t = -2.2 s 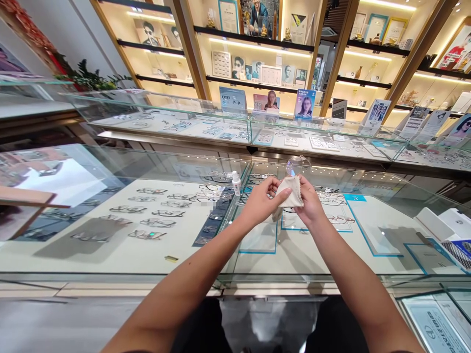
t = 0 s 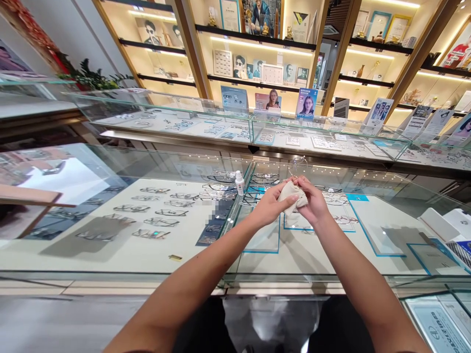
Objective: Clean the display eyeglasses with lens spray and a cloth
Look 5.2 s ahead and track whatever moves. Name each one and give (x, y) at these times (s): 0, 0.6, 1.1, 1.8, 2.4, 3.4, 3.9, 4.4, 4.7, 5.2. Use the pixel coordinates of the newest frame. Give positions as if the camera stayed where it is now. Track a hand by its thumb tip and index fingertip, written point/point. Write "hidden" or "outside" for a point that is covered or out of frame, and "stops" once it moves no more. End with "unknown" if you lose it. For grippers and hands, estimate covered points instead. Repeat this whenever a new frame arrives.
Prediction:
beige cleaning cloth: (293, 196) (291, 195) (290, 195) (292, 195) (282, 184) stops
thin gold wire-frame eyeglasses: (296, 175) (295, 175) (295, 174) (296, 173) (299, 170) (289, 193) (285, 196) stops
left hand: (302, 195)/(300, 193) (301, 192)/(300, 188) (302, 193)/(298, 191) (303, 193)/(300, 190) (279, 172)/(284, 184) (288, 182)/(285, 179) stops
right hand: (297, 179)/(299, 184) (295, 180)/(298, 185) (294, 180)/(297, 185) (297, 178)/(297, 183) (301, 175)/(302, 180) (284, 191)/(285, 191) (281, 194)/(281, 193) stops

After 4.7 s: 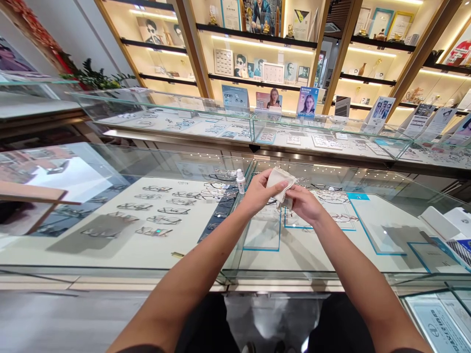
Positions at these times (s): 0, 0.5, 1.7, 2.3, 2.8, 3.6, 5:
left hand: (290, 182)/(284, 179) (290, 182)/(284, 180) (288, 181)/(284, 179) (288, 181)/(284, 179) (279, 171)/(279, 180) (289, 181)/(284, 176) (289, 181)/(282, 179)

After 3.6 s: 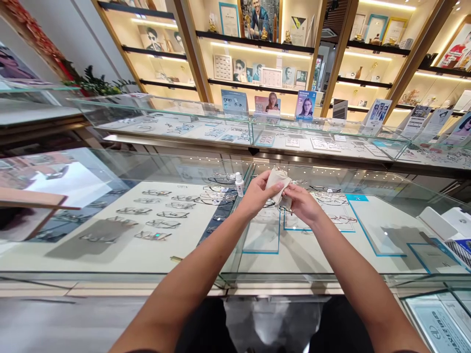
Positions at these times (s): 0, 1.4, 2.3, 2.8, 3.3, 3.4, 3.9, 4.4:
beige cleaning cloth: (277, 183) (277, 183) (280, 185) (285, 192) (287, 195) stops
thin gold wire-frame eyeglasses: (283, 195) (281, 196) (295, 171) stops
left hand: (287, 183)/(282, 178) (287, 184)/(280, 181) (285, 181)/(284, 178) (292, 190)/(293, 186) (295, 191)/(295, 195) (296, 191)/(295, 195) (298, 195)/(296, 194) (291, 186)/(287, 200)
right hand: (281, 189)/(282, 192) (279, 191)/(280, 192) (300, 176)/(301, 179) (297, 176)/(297, 180) (293, 179)/(294, 183) (293, 178)/(294, 183) (292, 179)/(292, 183) (291, 180)/(296, 186)

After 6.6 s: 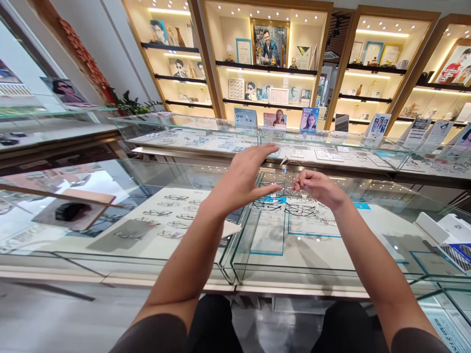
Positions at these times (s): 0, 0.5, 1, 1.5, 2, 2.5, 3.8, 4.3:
thin gold wire-frame eyeglasses: (288, 178) (302, 161) (300, 144) (299, 140) (299, 140) (300, 139) (296, 138) (295, 133)
left hand: (281, 187)/(278, 153) (300, 170)/(297, 145) (290, 153)/(277, 127) (289, 150)/(273, 122) (292, 147)/(268, 123) (292, 147)/(268, 121) (292, 149)/(261, 121) (286, 146)/(260, 117)
right hand: (301, 181)/(304, 185) (314, 166)/(313, 167) (307, 161)/(321, 133) (311, 153)/(323, 129) (313, 147)/(322, 128) (313, 149)/(327, 128) (315, 149)/(324, 130) (315, 150)/(329, 123)

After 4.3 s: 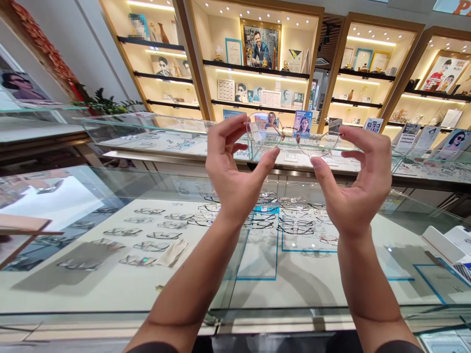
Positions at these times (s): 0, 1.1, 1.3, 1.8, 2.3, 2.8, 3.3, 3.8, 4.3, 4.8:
thin gold wire-frame eyeglasses: (291, 138) (285, 137) (285, 130) (287, 138) (291, 142) (295, 145) stops
left hand: (279, 155)/(245, 118) (279, 152)/(236, 120) (275, 147)/(246, 122) (278, 153)/(263, 128) (283, 154)/(249, 122) (287, 158)/(248, 121) (286, 158)/(253, 124) (284, 157)/(256, 122) (291, 163)/(253, 132) (289, 162)/(254, 128)
right hand: (317, 160)/(335, 127) (320, 150)/(323, 131) (332, 146)/(325, 132) (330, 148)/(326, 137) (337, 140)/(330, 138) (338, 138)/(329, 142) (338, 138)/(334, 145) (343, 139)/(337, 141) (337, 139)/(335, 138) (336, 139)/(337, 142)

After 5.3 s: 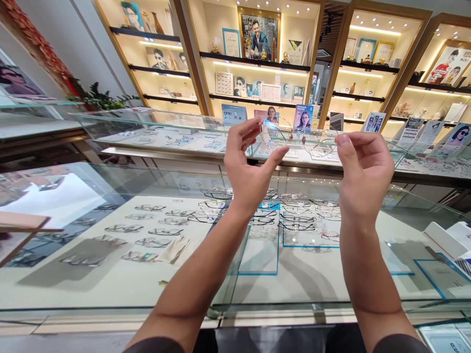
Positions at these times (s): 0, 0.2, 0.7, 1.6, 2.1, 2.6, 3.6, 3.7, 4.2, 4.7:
thin gold wire-frame eyeglasses: (297, 139) (296, 138) (295, 138) (295, 137) (294, 137) (306, 154) (326, 163) (331, 177) (336, 217) (335, 215)
left hand: (287, 152)/(260, 119) (287, 153)/(260, 118) (285, 150)/(251, 115) (290, 156)/(255, 110) (292, 149)/(255, 110) (290, 145)/(295, 145) (295, 154)/(298, 159) (279, 146)/(277, 149) (252, 130)/(244, 139) (258, 134)/(248, 141)
right hand: (343, 133)/(341, 139) (342, 134)/(340, 139) (334, 134)/(330, 130) (335, 136)/(326, 126) (329, 138)/(321, 126) (297, 165)/(291, 137) (330, 171)/(324, 173) (332, 183)/(329, 187) (337, 225)/(335, 227) (339, 220)/(335, 221)

